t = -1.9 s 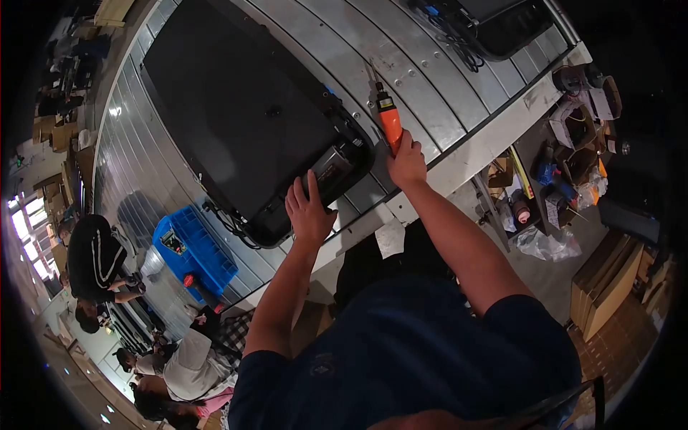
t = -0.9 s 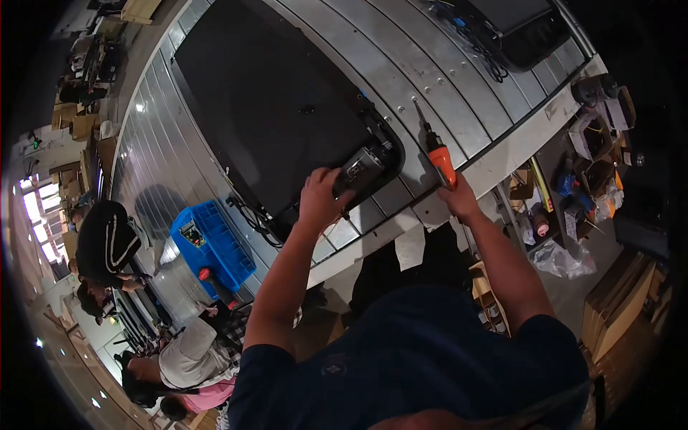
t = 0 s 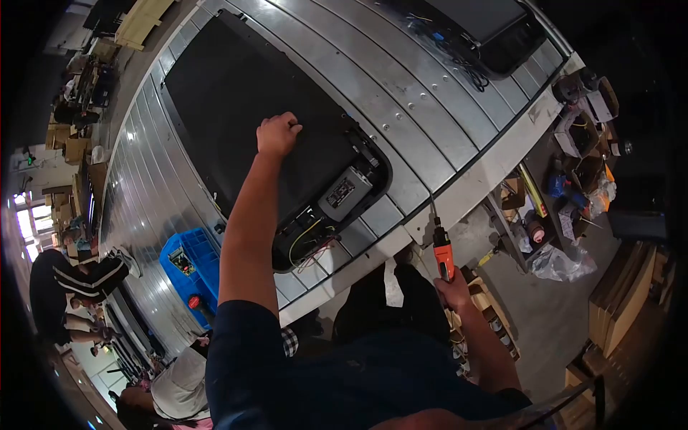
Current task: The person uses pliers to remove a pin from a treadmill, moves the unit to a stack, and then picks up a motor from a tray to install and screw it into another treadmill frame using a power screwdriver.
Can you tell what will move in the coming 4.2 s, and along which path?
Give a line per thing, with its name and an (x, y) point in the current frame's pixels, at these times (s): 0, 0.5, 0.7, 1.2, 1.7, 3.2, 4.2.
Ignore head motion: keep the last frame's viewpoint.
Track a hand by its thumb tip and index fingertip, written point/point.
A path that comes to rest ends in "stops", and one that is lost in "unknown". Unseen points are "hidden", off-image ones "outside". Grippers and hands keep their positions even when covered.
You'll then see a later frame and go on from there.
orange power screwdriver: (443, 257) (440, 292) (436, 297) (432, 299) (419, 288) (407, 266) (406, 267)
small black screw: (298, 126) (381, 220) (385, 237) (385, 242) (368, 222) hidden hidden
left hand: (300, 127)/(294, 124) (379, 224)/(381, 219) (384, 238)/(389, 234) (381, 245)/(387, 244) (373, 233)/(381, 232) (330, 228)/(329, 192) (372, 203)/(341, 175)
right hand: (437, 280)/(444, 272) (440, 315)/(444, 296) (438, 322)/(444, 300) (434, 322)/(447, 301) (420, 313)/(427, 295) (408, 283)/(409, 273) (405, 282)/(408, 272)

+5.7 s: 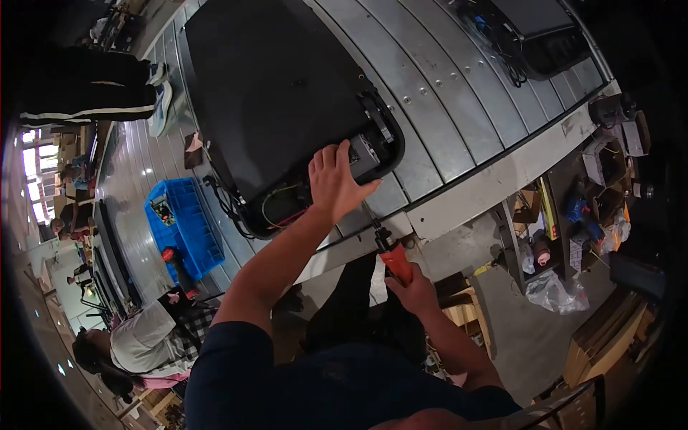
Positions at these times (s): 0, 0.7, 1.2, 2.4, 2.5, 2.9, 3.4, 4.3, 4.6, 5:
orange power screwdriver: (394, 260) (397, 296) (420, 288) (422, 253) (420, 245) (417, 246) (415, 249) (482, 287) (523, 245) (561, 177)
small black screw: (299, 82) (340, 146) (375, 203) (380, 186) (387, 217) hidden hidden hidden hidden hidden
left hand: (374, 178)/(347, 143) (315, 118)/(314, 115) (378, 208)/(383, 206) (379, 193)/(384, 192) (379, 199)/(381, 201) (369, 169)/(370, 174) (338, 263)/(335, 257) (350, 285)/(349, 288) (353, 280)/(353, 281) (366, 264)/(363, 266)
right hand: (389, 280)/(402, 270) (393, 316)/(404, 299) (414, 313)/(431, 295) (422, 275)/(433, 260) (420, 263)/(434, 252) (416, 265)/(426, 260) (411, 271)/(418, 256) (474, 307)/(472, 305) (516, 258)/(513, 261) (561, 182)/(564, 192)

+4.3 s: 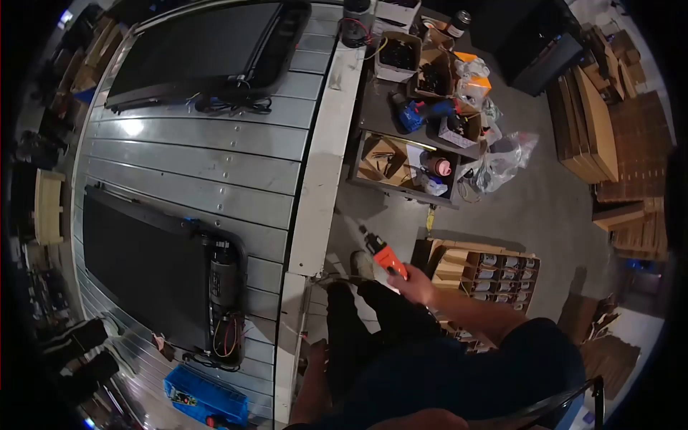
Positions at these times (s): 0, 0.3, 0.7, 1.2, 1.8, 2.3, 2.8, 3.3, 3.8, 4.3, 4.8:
orange power screwdriver: (386, 258) (390, 195) (371, 117) (369, 94) stops
left hand: (324, 341)/(328, 343) (318, 337)/(321, 337) (298, 324)/(302, 325) (332, 273)/(330, 275) (311, 301)/(313, 308) (303, 301)/(303, 310) (298, 297)/(296, 305) (302, 308)/(299, 310) (311, 326)/(311, 328) (325, 277)/(323, 284) (443, 264)/(435, 267)
right hand: (390, 279)/(394, 277) (386, 213)/(394, 214) (365, 124)/(382, 122) (412, 236)/(415, 237) (453, 294)/(454, 294) (453, 286)/(456, 282) (454, 289)/(453, 286) (469, 226)/(466, 244) (421, 276)/(425, 276) (463, 306)/(458, 310) (458, 343)/(449, 347)

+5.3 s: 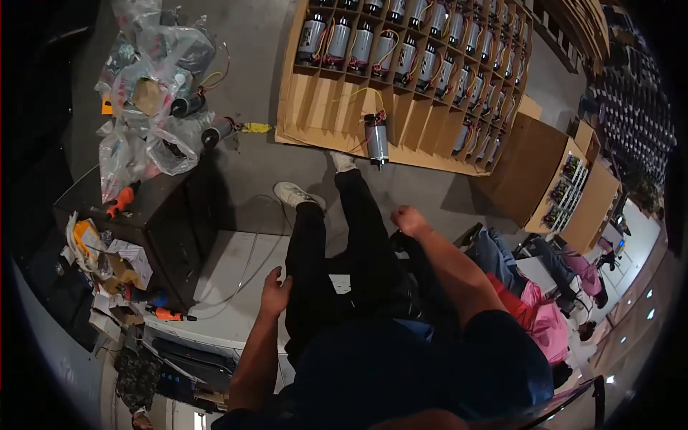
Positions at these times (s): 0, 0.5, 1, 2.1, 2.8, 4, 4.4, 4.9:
gray cylindrical motor with wires: (312, 38) (312, 38) (312, 31) (296, 250) (237, 397) (215, 376) (192, 373) (180, 369)
left hand: (291, 278)/(281, 268) (314, 261)/(291, 248) (302, 253)/(285, 251) (285, 259)/(292, 246) (229, 400)/(225, 390) (207, 375)/(224, 375) (204, 369)/(215, 363) (262, 361)/(274, 355)
right hand: (392, 214)/(395, 220) (364, 144)/(366, 151) (305, 42)/(317, 40) (290, 267)/(291, 236) (235, 358)/(221, 354) (205, 371)/(201, 367) (188, 370)/(183, 365) (183, 369)/(179, 361)

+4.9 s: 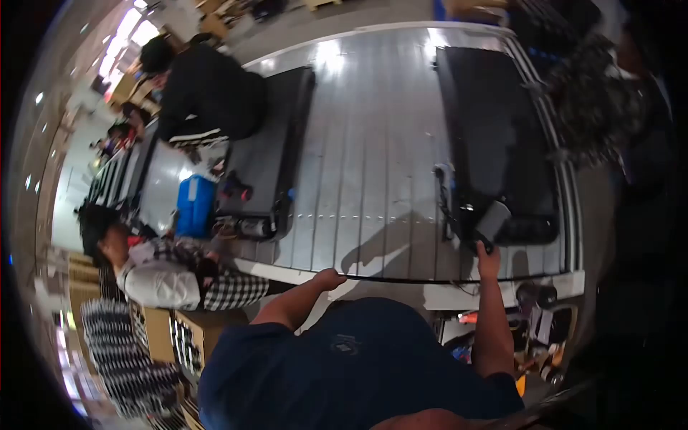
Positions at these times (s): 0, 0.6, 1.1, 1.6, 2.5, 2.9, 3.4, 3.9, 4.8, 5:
gray cylindrical motor with wires: (492, 221) (493, 222) (521, 227) stops
left hand: (347, 281)/(336, 282) (337, 280)/(331, 285) (340, 282)/(335, 283) (348, 278)/(342, 279) (353, 276)/(346, 279) (317, 209)/(315, 214) (269, 134)/(265, 140) (411, 243)/(406, 245) (360, 284)/(358, 286) (347, 288)/(346, 291)
right hand: (480, 241)/(484, 243) (478, 243)/(495, 245) (471, 248)/(473, 237) (371, 412)/(365, 397) (447, 331)/(449, 332) (447, 289)/(448, 291) (443, 316)/(444, 317) (440, 321)/(441, 321) (419, 336)/(422, 335) (405, 337)/(409, 336)

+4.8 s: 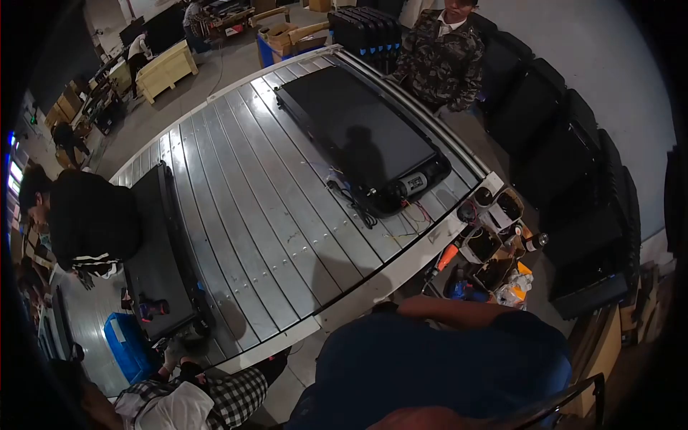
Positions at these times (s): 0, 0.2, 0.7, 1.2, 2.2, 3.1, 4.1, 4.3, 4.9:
left hand: (318, 318)/(318, 323) (309, 331)/(310, 335) (327, 309)/(326, 314) (354, 272)/(352, 278) (348, 290)/(345, 294) (367, 288)/(364, 293) (353, 301)/(353, 307) (358, 297)/(357, 303) (363, 281)/(361, 288)
right hand: (403, 319)/(405, 317) (394, 329)/(396, 326) (469, 161)/(468, 154) (461, 101)/(468, 96) (438, 297)/(437, 297) (490, 231)/(493, 225) (485, 234)/(486, 228) (486, 232)/(487, 225) (469, 214)/(461, 212)

